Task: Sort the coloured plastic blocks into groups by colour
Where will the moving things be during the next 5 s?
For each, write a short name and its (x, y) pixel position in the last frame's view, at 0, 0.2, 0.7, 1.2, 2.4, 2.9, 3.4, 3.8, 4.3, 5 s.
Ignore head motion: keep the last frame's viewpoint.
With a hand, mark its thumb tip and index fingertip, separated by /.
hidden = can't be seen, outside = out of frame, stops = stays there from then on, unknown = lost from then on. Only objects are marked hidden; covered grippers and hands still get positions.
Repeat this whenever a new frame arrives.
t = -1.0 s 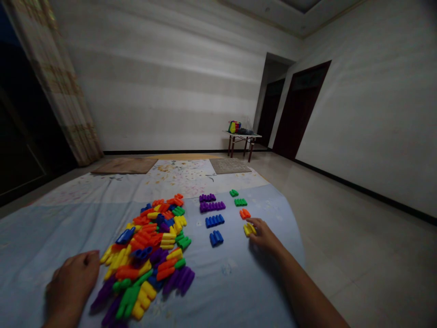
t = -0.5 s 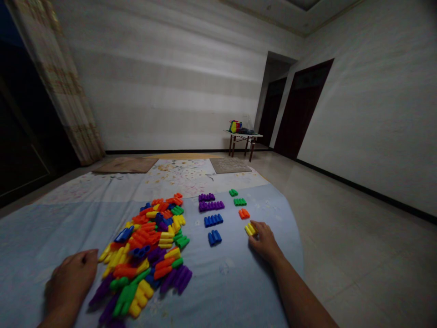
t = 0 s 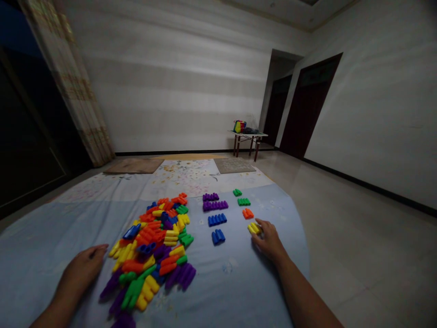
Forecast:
orange block: (169, 264) (169, 264) (169, 264) (168, 269) (187, 254) (187, 254) (187, 254) (185, 260) (192, 246) (263, 208)
left hand: (103, 246)/(107, 248) (102, 245)/(105, 244) (105, 254)/(112, 251) (106, 256)/(115, 251) (104, 257)/(108, 257) unknown
right hand: (255, 234)/(254, 221) (254, 233)/(255, 222) (226, 239)/(222, 231) (172, 282)/(165, 267) (191, 266)/(182, 247) (190, 268)/(181, 247) (191, 267)/(181, 247) (192, 268)/(180, 251) (192, 258)/(190, 237) (261, 214)/(262, 203)

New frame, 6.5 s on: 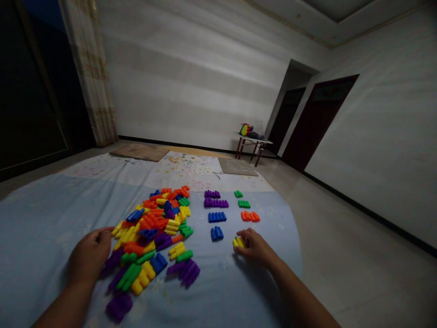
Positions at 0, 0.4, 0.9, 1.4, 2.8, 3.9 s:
yellow three-prong block: (239, 243) (229, 253) (219, 257) stops
purple block: (190, 273) (190, 273) (190, 273) (190, 277) (182, 286) (224, 194)
right hand: (237, 247)/(237, 234) (231, 264)/(225, 244) (222, 268)/(217, 244) (198, 284)/(191, 261) (189, 299)/(184, 279) (223, 194)/(226, 194)

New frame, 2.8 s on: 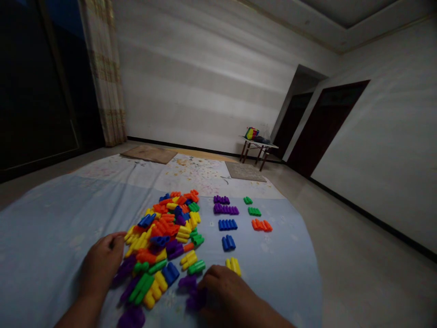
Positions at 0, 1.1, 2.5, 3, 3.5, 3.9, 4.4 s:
purple block: (197, 300) (234, 200) stops
right hand: (204, 315)/(197, 292) (232, 199)/(236, 199) (225, 229)/(229, 219) (228, 242)/(230, 229) (224, 245)/(227, 231) (235, 286)/(231, 259) (229, 272)/(226, 247)

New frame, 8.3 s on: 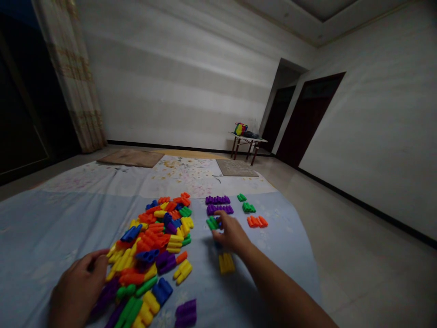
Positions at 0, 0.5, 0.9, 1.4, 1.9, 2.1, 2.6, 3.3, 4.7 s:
yellow three-prong block: (226, 262) (226, 262) (226, 262) (226, 262) (226, 262) (226, 262) (226, 262) (226, 262) (234, 291)
green block: (213, 223) (260, 208) stops
yellow three-prong block: (175, 243) (175, 243) (175, 243) (175, 243) (178, 251) (180, 255) (183, 264) (235, 241) (227, 265)
right hand: (214, 232)/(213, 215) (260, 210)/(260, 207) (260, 208)/(259, 207) (207, 222)/(203, 219) (166, 248)/(163, 235) (175, 266)/(169, 251) (187, 272)/(183, 262) (241, 246)/(237, 240) (241, 310)/(233, 283)

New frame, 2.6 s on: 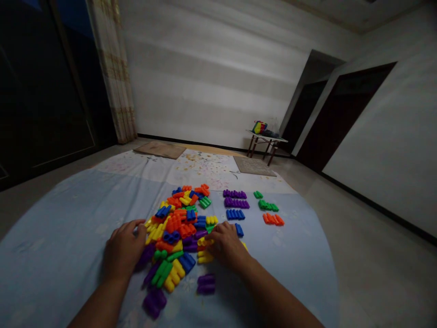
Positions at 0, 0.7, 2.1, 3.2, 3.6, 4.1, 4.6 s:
yellow three-prong block: (244, 246) (244, 246) (247, 273) stops
yellow three-prong block: (203, 242) (250, 232) (243, 251) stops
right hand: (207, 250)/(204, 241) (256, 238)/(252, 231) (254, 290)/(247, 266) (245, 252)/(243, 240) (254, 290)/(250, 267) (238, 259)/(236, 250) (212, 265)/(207, 253)

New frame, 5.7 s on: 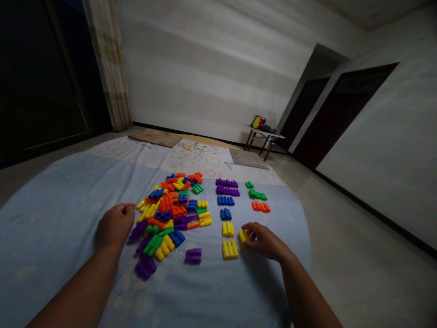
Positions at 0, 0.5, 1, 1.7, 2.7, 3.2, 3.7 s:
yellow two-prong block: (243, 235) (240, 248) stops
yellow block: (205, 219) (205, 219) (205, 219) (203, 237) (242, 222) (238, 228) (234, 233)
right hand: (245, 244)/(241, 230) (243, 260)/(238, 241) (212, 221)/(210, 210) (213, 242)/(197, 231) (245, 228)/(239, 215) (242, 237)/(237, 221) (211, 212)/(207, 204)

